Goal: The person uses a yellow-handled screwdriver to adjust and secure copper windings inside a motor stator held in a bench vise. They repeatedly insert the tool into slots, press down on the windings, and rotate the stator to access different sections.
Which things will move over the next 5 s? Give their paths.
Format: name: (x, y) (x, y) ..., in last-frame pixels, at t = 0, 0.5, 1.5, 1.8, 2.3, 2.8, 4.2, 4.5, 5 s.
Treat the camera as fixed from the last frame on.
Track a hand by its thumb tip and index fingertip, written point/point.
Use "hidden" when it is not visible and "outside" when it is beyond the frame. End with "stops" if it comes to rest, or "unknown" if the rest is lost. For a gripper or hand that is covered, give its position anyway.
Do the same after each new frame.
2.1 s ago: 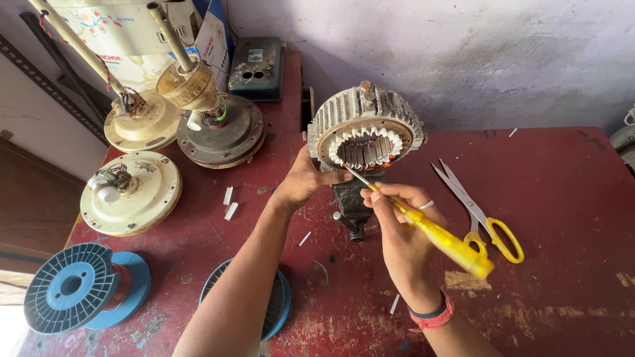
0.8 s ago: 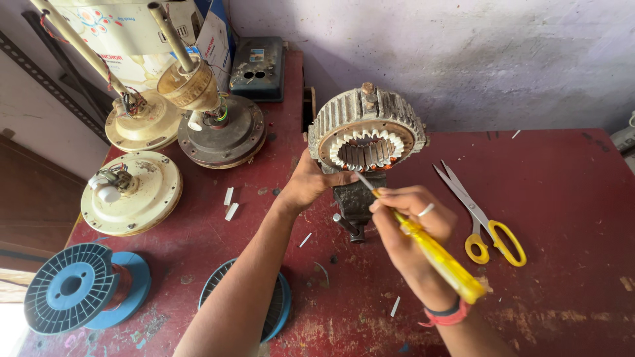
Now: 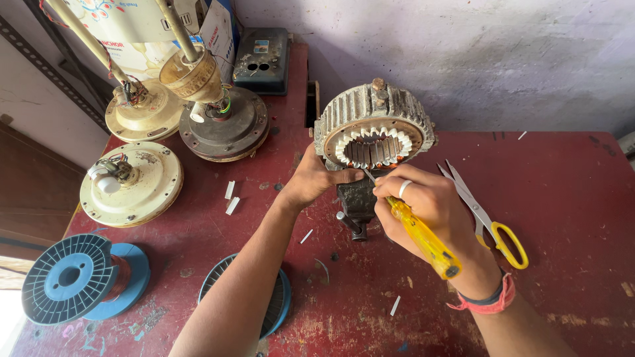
yellow-handled screwdriver: (407, 216) (400, 244) (386, 241) (378, 243) (380, 242) (367, 243) (360, 236) (365, 237) (413, 244)
right hand: (381, 200)/(382, 193) (379, 211)/(382, 213) (364, 202)/(367, 202) (361, 205)/(364, 206) (360, 204)/(365, 206) (352, 203)/(356, 205) (347, 201)/(350, 198) (351, 200)/(355, 202) (376, 209)/(383, 203)

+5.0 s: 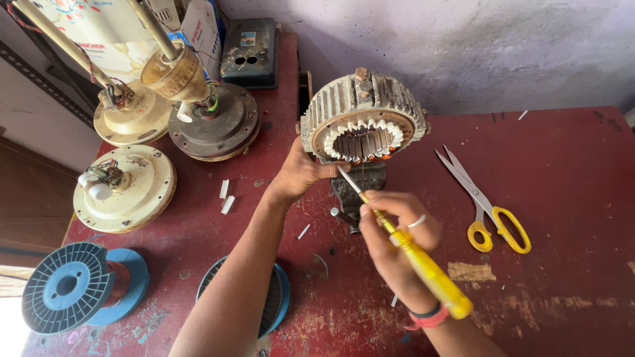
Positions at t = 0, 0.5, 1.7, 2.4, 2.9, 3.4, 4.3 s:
yellow-handled screwdriver: (403, 240) (435, 192) (420, 199) (402, 183) (405, 185) (400, 186) (412, 234)
right hand: (364, 205)/(371, 199) (386, 172)/(389, 173) (378, 173)/(383, 176) (362, 168)/(371, 173) (365, 170)/(371, 172) (364, 173)/(371, 174) (383, 194)/(386, 190)

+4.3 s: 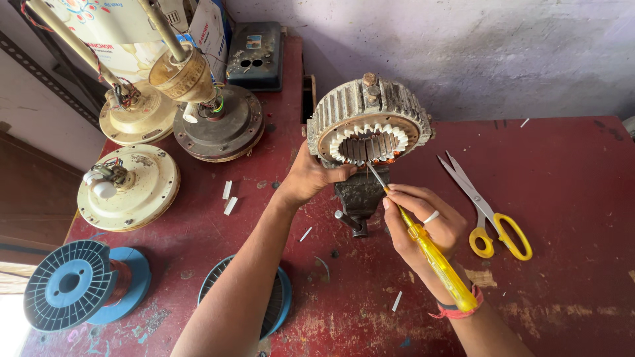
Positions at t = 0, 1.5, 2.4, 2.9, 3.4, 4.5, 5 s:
yellow-handled screwdriver: (419, 235) (378, 210) (456, 275) (469, 244) (435, 246) stops
left hand: (354, 172)/(353, 133) (354, 170)/(352, 133) (358, 169)/(352, 130) (344, 158)/(323, 120) (326, 168)/(325, 177) (351, 199)/(361, 187) (317, 166)/(323, 171)
right hand: (389, 196)/(393, 192) (369, 185)/(373, 185) (407, 228)/(415, 232) (439, 233)/(448, 240) (426, 228)/(435, 232) (391, 228)/(392, 225) (376, 168)/(383, 164)

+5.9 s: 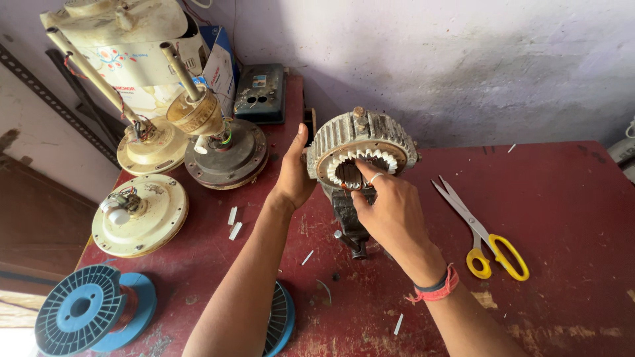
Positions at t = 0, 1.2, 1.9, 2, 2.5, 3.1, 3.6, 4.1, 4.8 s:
thin copper wire strand: hidden (359, 187) (345, 188) (344, 189) (342, 190) (343, 189) (345, 189) (353, 191) (359, 198)
left hand: (300, 129)/(340, 141) (300, 143)/(334, 144) (298, 142)/(334, 145) (298, 141)/(334, 144) (293, 141)/(332, 147) (303, 139)/(340, 139) (308, 182)/(326, 136) (352, 190)/(349, 154) (350, 191)/(348, 155)
right hand: (354, 191)/(358, 160) (360, 195)/(363, 185) (345, 195)/(349, 189) (345, 195)/(348, 188) (344, 197)/(345, 189) (341, 202)/(345, 188) (345, 198)/(348, 187) (351, 196)/(352, 187) (361, 204)/(361, 197)

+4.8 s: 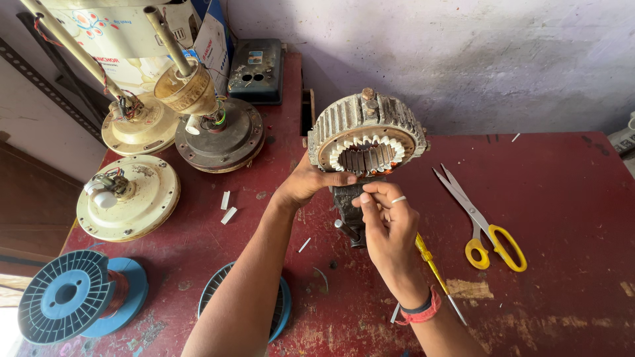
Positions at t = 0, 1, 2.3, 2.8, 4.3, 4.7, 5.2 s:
thin copper wire strand: (363, 188) (363, 213) (362, 229) (367, 256) (358, 247) (346, 255) (346, 255)
right hand: (365, 195)/(365, 188) (363, 246)/(361, 236) (357, 292)/(357, 287) (367, 339)/(359, 333) (357, 195)/(355, 181) (397, 211)/(398, 192) (432, 283)/(436, 280)

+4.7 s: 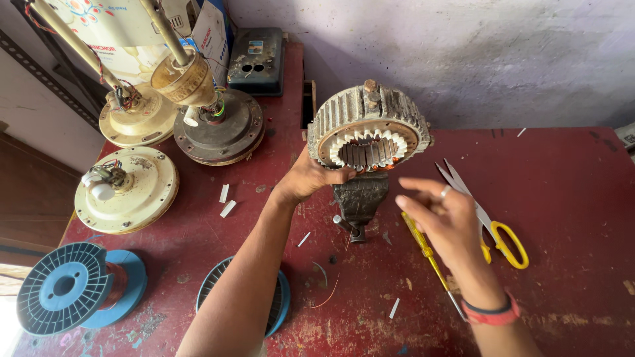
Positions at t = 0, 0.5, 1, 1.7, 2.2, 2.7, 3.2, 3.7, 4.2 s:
yellow-handled screwdriver: (428, 252) (432, 253) (459, 209) (422, 212) (402, 221) (363, 244) (427, 176) (411, 158) (398, 146)
right hand: (400, 205)/(401, 186) (433, 279)/(437, 275) (408, 190)/(417, 186) (380, 187)/(390, 184) (370, 195)/(381, 194) (358, 225)/(353, 215) (386, 175)/(387, 163) (376, 165)/(384, 156) (369, 153)/(380, 148)

